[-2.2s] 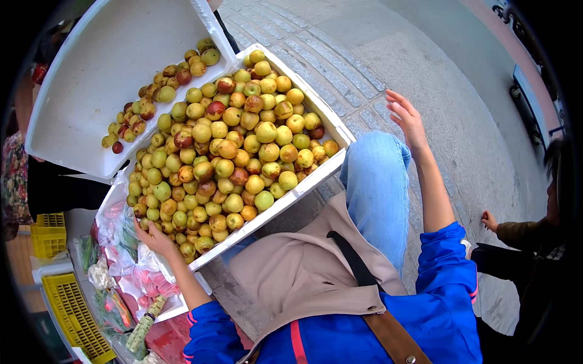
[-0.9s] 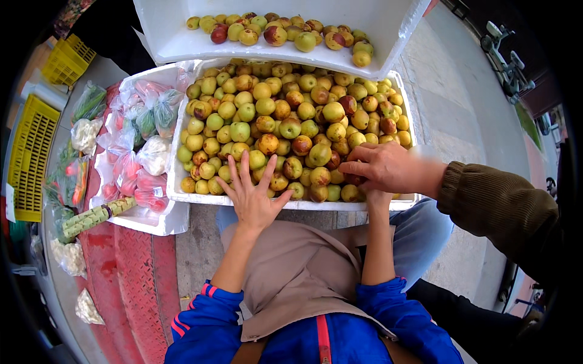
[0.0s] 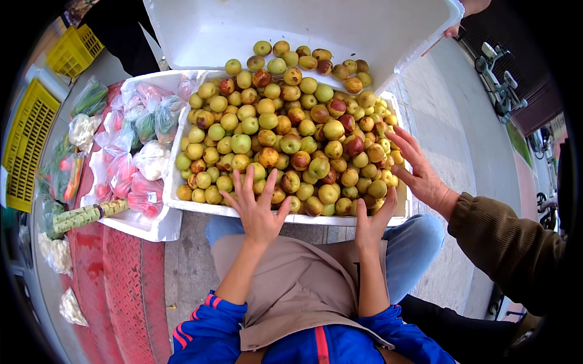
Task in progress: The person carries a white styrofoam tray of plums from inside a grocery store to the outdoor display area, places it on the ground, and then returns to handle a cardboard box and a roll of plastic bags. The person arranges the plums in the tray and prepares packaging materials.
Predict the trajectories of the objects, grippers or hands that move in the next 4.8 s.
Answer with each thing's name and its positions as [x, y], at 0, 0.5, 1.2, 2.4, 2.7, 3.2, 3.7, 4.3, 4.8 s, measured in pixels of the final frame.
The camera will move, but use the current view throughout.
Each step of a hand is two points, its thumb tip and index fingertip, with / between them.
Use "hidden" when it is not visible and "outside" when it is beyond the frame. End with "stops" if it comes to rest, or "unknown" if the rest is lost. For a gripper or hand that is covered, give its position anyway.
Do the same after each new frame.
left hand: [289, 200]/[276, 173] [174, 114]/[163, 109] [184, 116]/[184, 110] [174, 121]/[176, 117] [146, 132]/[150, 127] [183, 160]/[182, 155] [180, 179]/[175, 165] [176, 175]/[173, 164] [171, 166]/[166, 155]
right hand: [363, 202]/[392, 187] [367, 108]/[381, 86] [392, 81]/[383, 79] [374, 58]/[358, 61] [396, 79]/[384, 77] [422, 142]/[421, 131] [435, 188]/[436, 171] [398, 191]/[396, 180] [401, 165]/[403, 154]

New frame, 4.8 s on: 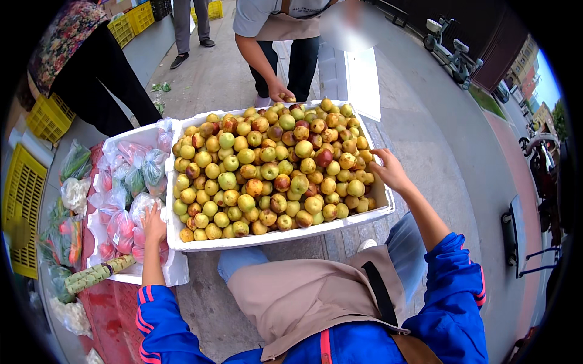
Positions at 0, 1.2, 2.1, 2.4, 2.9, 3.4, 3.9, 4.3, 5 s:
left hand: [168, 218]/[161, 209] [331, 113]/[324, 106] [367, 153]/[366, 139] [378, 177]/[381, 168] [389, 203]/[389, 197] [367, 243]/[367, 236] [314, 312]/[316, 299] [326, 345]/[333, 331] [496, 319]/[483, 317]
right hand: [373, 164]/[373, 154] [358, 118]/[358, 106] [354, 129]/[346, 122] [365, 156]/[357, 140] [375, 179]/[364, 162] [392, 187]/[386, 178] [426, 232]/[419, 228] [447, 252]/[437, 248] [438, 269]/[421, 273]

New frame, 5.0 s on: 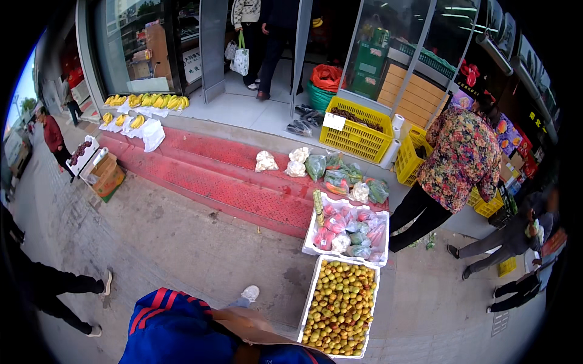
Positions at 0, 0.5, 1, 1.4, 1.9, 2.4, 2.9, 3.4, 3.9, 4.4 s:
left hand: [252, 328]/[256, 326] [210, 288]/[211, 284] [177, 258]/[177, 260] [196, 224]/[196, 227] [177, 209]/[179, 218] [149, 211]/[153, 218] [114, 193]/[118, 196] [85, 190]/[88, 192] [68, 178]/[69, 181] [76, 175]/[76, 177]
right hand: [276, 332]/[278, 326] [249, 302]/[250, 299] [240, 235]/[245, 232] [253, 191]/[255, 190] [239, 194]/[240, 194] [193, 172]/[195, 172] [136, 153]/[136, 152] [101, 158]/[103, 157] [85, 155]/[86, 157] [103, 148]/[105, 150]

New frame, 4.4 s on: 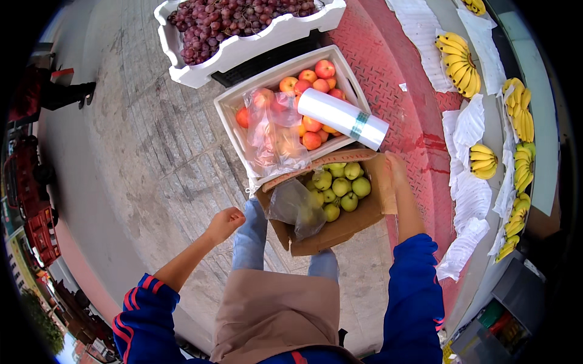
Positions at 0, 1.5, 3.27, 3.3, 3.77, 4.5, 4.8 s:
roll of plastic bags: [343, 118] [419, 108] hidden hidden [415, 124] stops
large clear plastic bag: [272, 132] [271, 127] [290, 216] [289, 212] [334, 181] [438, 104] [439, 110]
small crumpled clear plastic bag: [296, 207] [296, 207] [296, 177] [297, 176] [322, 209] [378, 230] [379, 228]
left hand: [243, 221]/[242, 221] [281, 168]/[266, 158] [253, 232]/[255, 231] [253, 230]/[254, 228] [288, 205]/[295, 196] [420, 120]/[426, 112] [418, 122]/[423, 120]
right hand: [385, 154]/[384, 154] [445, 113]/[459, 111] [287, 185]/[288, 184] [287, 182]/[288, 183] [331, 223]/[332, 218] [367, 243]/[367, 242] [368, 242]/[369, 240]

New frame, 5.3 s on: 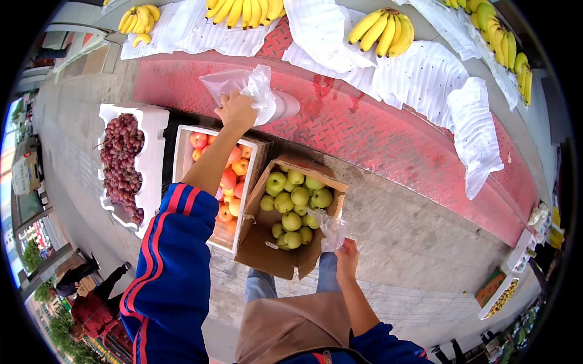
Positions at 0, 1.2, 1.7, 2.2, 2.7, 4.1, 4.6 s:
roll of plastic bags: [275, 106] [228, 160] [195, 230] [196, 244] [219, 230] [215, 220] [215, 220]
large clear plastic bag: [240, 88] [186, 160] [165, 237] [182, 271] [206, 257] hidden hidden
small crumpled clear plastic bag: [331, 231] [343, 233] [238, 235] [239, 237] [240, 238] hidden outside
left hand: [251, 109]/[252, 101] [203, 186]/[185, 148] [186, 250]/[163, 231] [195, 279]/[181, 273] [206, 260]/[209, 253] [285, 334]/[292, 326] outside/[371, 361]
right hand: [334, 246]/[335, 241] [340, 251]/[344, 246] [235, 247]/[232, 241] [219, 239]/[210, 235] [235, 232]/[229, 228] [309, 331]/[302, 327] outside

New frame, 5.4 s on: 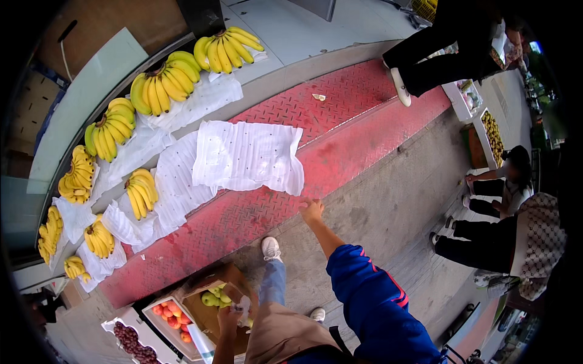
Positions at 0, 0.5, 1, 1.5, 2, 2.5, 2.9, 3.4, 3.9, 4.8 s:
small crumpled clear plastic bag: [241, 311] [235, 242] hidden hidden hidden hidden hidden hidden hidden hidden
white foam padding sheet: [248, 157] [266, 163] [343, 234] [418, 299] [384, 297] [407, 261] [457, 216] [486, 175] [494, 82] outside
left hand: [240, 310]/[237, 306] [228, 250]/[235, 247] [304, 247]/[303, 227] [405, 304]/[416, 273] [382, 305]/[375, 277] [382, 273]/[374, 245] [450, 235]/[450, 206] [486, 182]/[481, 164] [459, 46]/[441, 36] outside
right hand: [301, 209]/[301, 202] [288, 226]/[286, 218] [364, 305]/[359, 288] [395, 315]/[407, 282] [383, 304]/[385, 292] [412, 277]/[416, 259] [439, 225]/[448, 212] [487, 178]/[484, 164] [487, 90]/[486, 84] outside

